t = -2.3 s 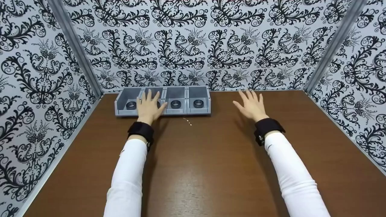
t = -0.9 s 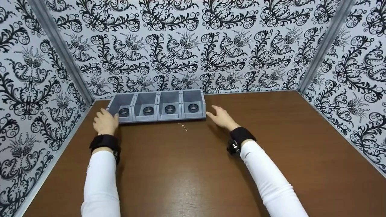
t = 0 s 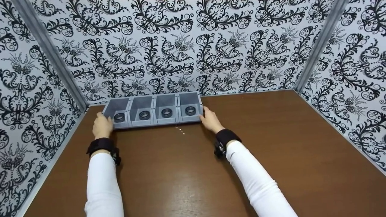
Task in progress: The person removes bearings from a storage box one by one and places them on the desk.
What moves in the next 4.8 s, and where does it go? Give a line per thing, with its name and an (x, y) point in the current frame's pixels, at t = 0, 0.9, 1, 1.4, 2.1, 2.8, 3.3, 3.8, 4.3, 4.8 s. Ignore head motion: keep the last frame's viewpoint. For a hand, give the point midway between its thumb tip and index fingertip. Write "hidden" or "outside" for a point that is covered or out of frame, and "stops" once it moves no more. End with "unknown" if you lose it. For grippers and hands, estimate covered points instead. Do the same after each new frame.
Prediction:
gray four-compartment storage box: (154, 110) (155, 112) (156, 112) (158, 114) (167, 117) (179, 118) (186, 119) (192, 122) (197, 125) (201, 128)
left hand: (105, 117) (106, 120) (106, 120) (108, 121) (118, 124) (130, 125) (137, 127) (142, 130) (146, 133) (149, 137)
right hand: (203, 113) (205, 113) (205, 114) (208, 116) (219, 118) (231, 121) (239, 124) (246, 126) (253, 129) (257, 133)

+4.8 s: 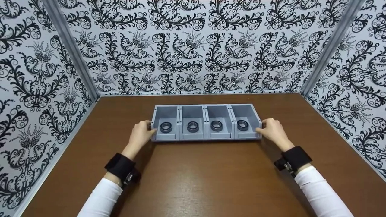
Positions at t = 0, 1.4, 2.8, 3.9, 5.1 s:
right hand: (260, 132) (263, 136) (262, 135) (265, 126) (243, 128)

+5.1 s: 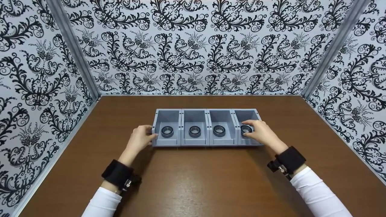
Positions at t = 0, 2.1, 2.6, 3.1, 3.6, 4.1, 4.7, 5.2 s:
black and silver ball bearing: (246, 130) hidden hidden hidden (245, 128) (245, 126) (246, 123) (246, 122)

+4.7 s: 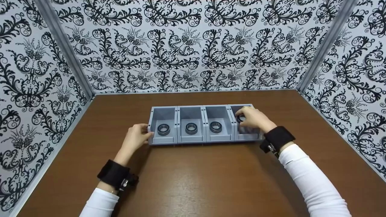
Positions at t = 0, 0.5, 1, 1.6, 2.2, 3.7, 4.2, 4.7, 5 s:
black and silver ball bearing: (242, 119) (242, 118) (244, 117) (246, 120) (248, 124) (256, 140) (260, 149) (260, 158) (260, 163)
right hand: (239, 122) (239, 121) (240, 121) (243, 123) (245, 126) (252, 143) (255, 153) (255, 163) (255, 169)

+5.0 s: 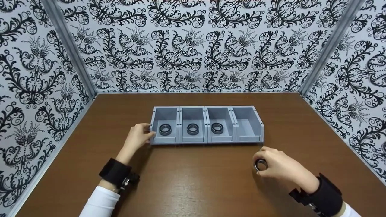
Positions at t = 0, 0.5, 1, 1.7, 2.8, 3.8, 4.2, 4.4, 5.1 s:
black and silver ball bearing: (261, 165) (261, 171) (259, 175) stops
right hand: (256, 171) (256, 176) (254, 181) (255, 182) (255, 182) (253, 169) (250, 159) (249, 155) (240, 141)

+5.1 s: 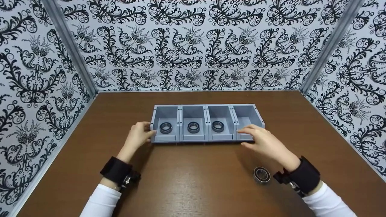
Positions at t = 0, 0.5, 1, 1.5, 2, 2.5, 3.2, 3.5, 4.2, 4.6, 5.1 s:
right hand: (241, 139) (236, 129) (231, 123) (226, 119) (222, 117) (219, 120) (215, 124) (216, 125) (218, 129) stops

